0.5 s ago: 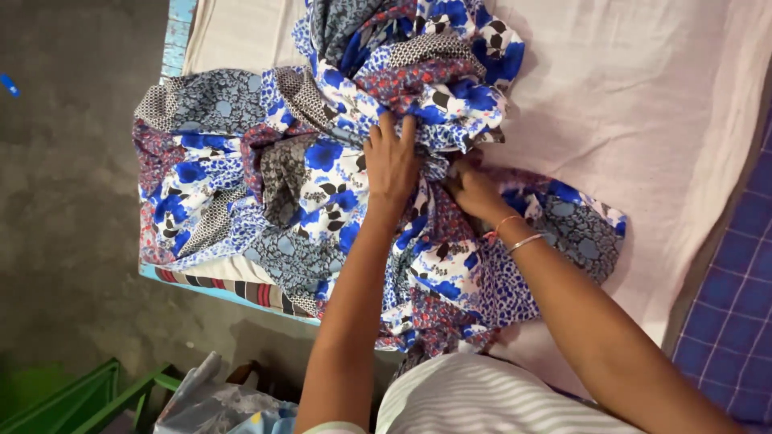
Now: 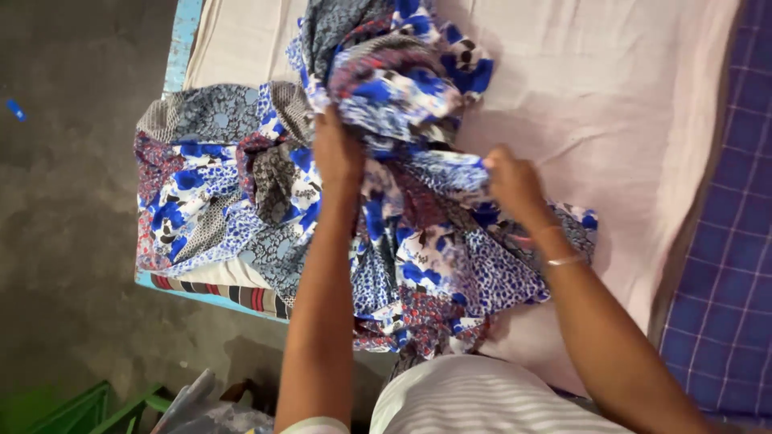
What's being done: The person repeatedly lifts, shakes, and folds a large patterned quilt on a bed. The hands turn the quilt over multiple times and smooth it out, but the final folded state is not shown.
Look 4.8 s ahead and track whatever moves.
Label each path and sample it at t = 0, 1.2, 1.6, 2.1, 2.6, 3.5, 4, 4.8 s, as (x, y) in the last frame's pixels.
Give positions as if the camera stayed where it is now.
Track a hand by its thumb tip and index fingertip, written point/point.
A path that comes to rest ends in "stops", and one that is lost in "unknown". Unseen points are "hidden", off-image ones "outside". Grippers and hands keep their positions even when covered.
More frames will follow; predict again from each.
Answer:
blue floral patchwork quilt: (368, 187) (417, 178) (482, 166) (455, 191) (447, 187) (484, 183) (469, 184) (507, 158)
left hand: (344, 129)/(332, 107) (451, 134)/(456, 106) (278, 95)/(246, 64) (561, 151)/(544, 112) (546, 175)/(543, 172) (551, 126)/(527, 85) (539, 128)/(532, 130) (496, 80)/(462, 70)
right hand: (492, 168)/(491, 161) (562, 187)/(559, 177) outside (645, 188)/(660, 169) (614, 207)/(615, 197) (669, 185)/(686, 172) (627, 178)/(620, 179) (755, 174)/(760, 180)

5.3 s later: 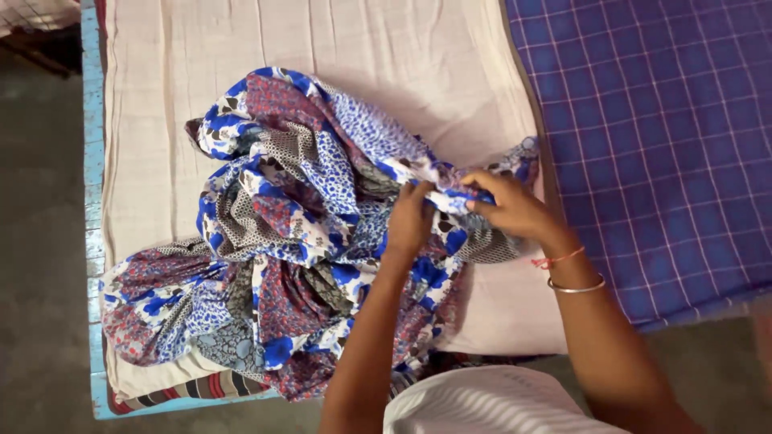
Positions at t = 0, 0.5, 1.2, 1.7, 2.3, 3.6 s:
blue floral patchwork quilt: (314, 229) (328, 243) (354, 195) (322, 210) (325, 205) (356, 210)
left hand: (436, 211)/(435, 183) (435, 149)/(435, 124) (415, 8)/outside (417, 217)/(411, 216) (427, 270)/(424, 266) (467, 143)/(464, 130)
right hand: (466, 207)/(461, 184) (503, 194)/(498, 199) (684, 56)/(646, 61) (517, 205)/(528, 195) (491, 256)/(491, 256) (616, 256)/(617, 247)

